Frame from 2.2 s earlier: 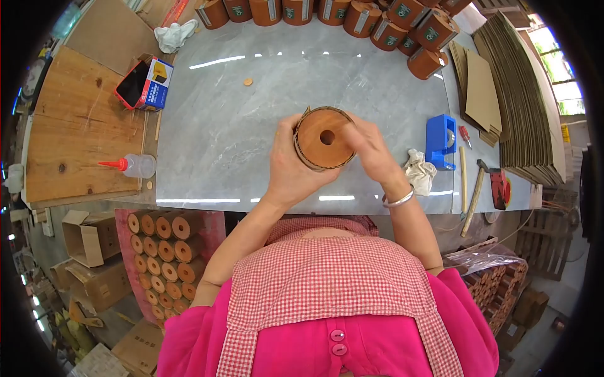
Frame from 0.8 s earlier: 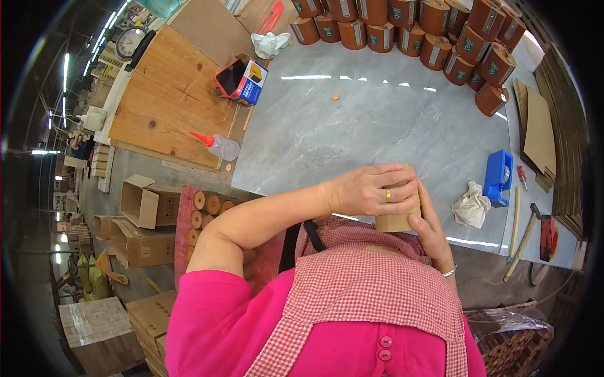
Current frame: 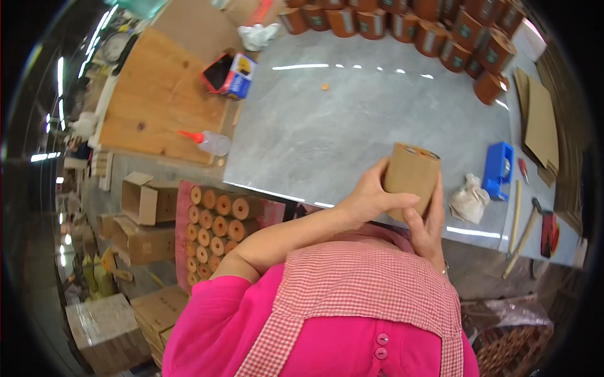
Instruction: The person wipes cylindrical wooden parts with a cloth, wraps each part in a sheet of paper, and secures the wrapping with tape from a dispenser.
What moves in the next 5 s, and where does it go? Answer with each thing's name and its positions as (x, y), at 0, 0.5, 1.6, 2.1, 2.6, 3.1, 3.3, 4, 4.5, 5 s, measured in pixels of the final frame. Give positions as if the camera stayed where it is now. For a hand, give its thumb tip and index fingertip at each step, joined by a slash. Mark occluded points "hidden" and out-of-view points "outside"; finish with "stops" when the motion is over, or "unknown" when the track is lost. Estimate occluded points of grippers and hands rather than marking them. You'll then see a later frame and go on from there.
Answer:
wooden cylinder in brown paper sleeve: (412, 179) (418, 166) (515, 154) (513, 154) (517, 157) (517, 155) (515, 156) (514, 154) (505, 143) (455, 163)
crumpled off-white cloth: (469, 199) (466, 193) (456, 183) stops
strip of clear tape: hidden hidden hidden hidden hidden (504, 203) hidden hidden hidden (460, 177)
left hand: (412, 196)/(403, 160) (421, 174)/(416, 153) (520, 154)/(513, 156) (520, 154)/(512, 156) (525, 155)/(517, 158) (524, 153)/(515, 155) (519, 154)/(515, 160) (520, 154)/(515, 156) (507, 141)/(510, 147) (452, 181)/(452, 145)
right hand: (405, 205)/(431, 163) (460, 213)/(473, 205) (502, 183)/(495, 185) (509, 188)/(503, 188) (510, 198)/(500, 202) (505, 203)/(494, 210) (498, 205)/(488, 210) (497, 208)/(487, 216) (491, 213)/(484, 215) (462, 182)/(459, 185)

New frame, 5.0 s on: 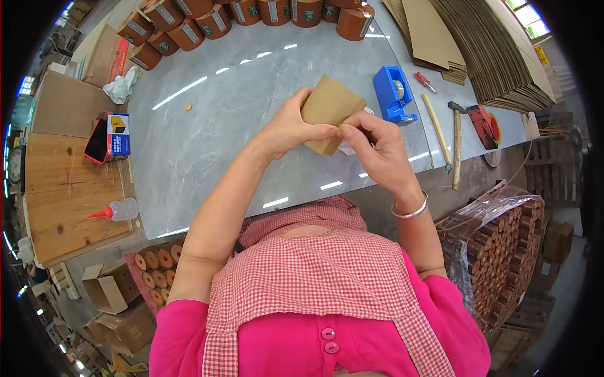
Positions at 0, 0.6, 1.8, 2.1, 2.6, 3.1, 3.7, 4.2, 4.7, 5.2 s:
wooden cylinder in brown paper sleeve: (331, 113) (326, 121) (299, 161) (294, 164) (291, 171) (280, 171) (239, 173) (256, 183) (250, 192) (248, 203)
strip of clear tape: (341, 125) (332, 132) (308, 161) (302, 162) (297, 167) (291, 163) hidden hidden hidden hidden
left hand: (335, 133)/(327, 96) (334, 142)/(318, 100) (291, 157)/(301, 142) (286, 158)/(297, 143) (279, 163)/(290, 152) (255, 168)/(275, 149) (255, 203)/(229, 155) (271, 215)/(220, 163) (266, 219)/(217, 178) (269, 224)/(210, 188)
right hand: (346, 129)/(345, 133) (333, 130)/(345, 144) (307, 159)/(310, 146) (302, 160)/(303, 147) (297, 164)/(300, 157) (303, 151)/(299, 161) (266, 209)/(260, 155) (267, 208)/(254, 157) (255, 218)/(242, 161) (253, 223)/(236, 162)

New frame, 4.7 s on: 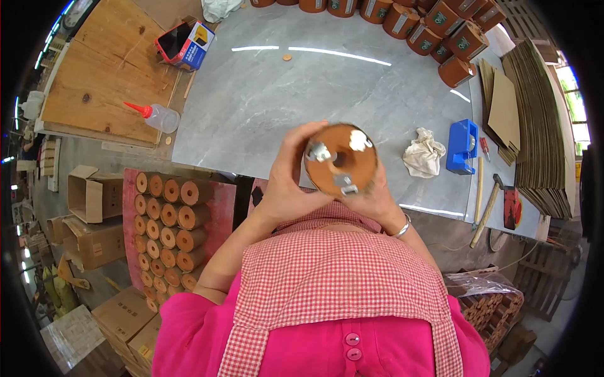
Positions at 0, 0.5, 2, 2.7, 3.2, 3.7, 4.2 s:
wooden cylinder in brown paper sleeve: (341, 160) (335, 168) (285, 191) (212, 277) (211, 276) hidden hidden
left hand: (343, 192)/(322, 129) (341, 198)/(317, 133) (292, 216)/(269, 151) (214, 268)/(210, 284) (215, 264)/(216, 284) (236, 258)/(235, 264) (259, 159)/(245, 143)
right hand: (324, 187)/(345, 129) (320, 191)/(345, 126) (294, 211)/(263, 151) (251, 207)/(229, 166) (275, 201)/(257, 160) (301, 170)/(294, 131) unknown

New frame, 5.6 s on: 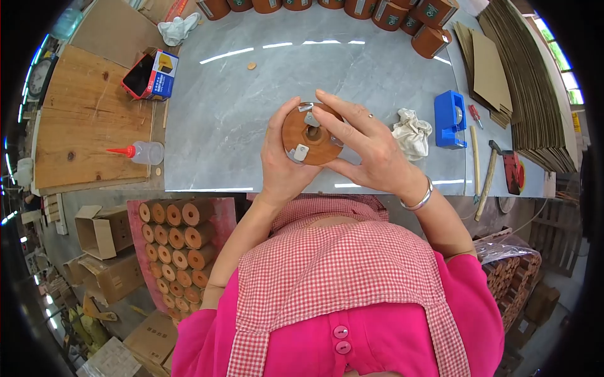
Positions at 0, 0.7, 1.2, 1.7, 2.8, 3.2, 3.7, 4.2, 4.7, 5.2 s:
brown wooden cylinder with metal clips: (312, 134) (337, 138) (331, 135) (325, 138) (287, 122) (273, 121) (298, 130) (313, 123) (322, 126) (312, 113)
crumpled off-white cloth: (412, 133) (412, 133) (412, 133) (412, 133) (412, 133) (412, 133) (412, 133) (358, 127) (371, 77) (352, 142)
pale wooden stick: (476, 160) (477, 155) (405, 177) (379, 167) (453, 162) (453, 117) (484, 159) stops
left hand: (336, 153)/(295, 100) (351, 162)/(325, 110) (336, 151)/(320, 103) (332, 157)/(314, 107) (306, 144)/(276, 99) (237, 105)/(273, 98) (271, 112)/(301, 110) (279, 106)/(313, 108) (289, 107)/(323, 112) (275, 93)/(314, 97)
right hand: (327, 160)/(317, 109) (481, 180)/(487, 177) (429, 205)/(439, 192) (385, 182)/(407, 182) (491, 177)/(489, 182) (487, 165)/(483, 149) (471, 170)/(481, 164) (357, 134)/(360, 112) (366, 74)/(364, 61) (360, 158)/(350, 144)

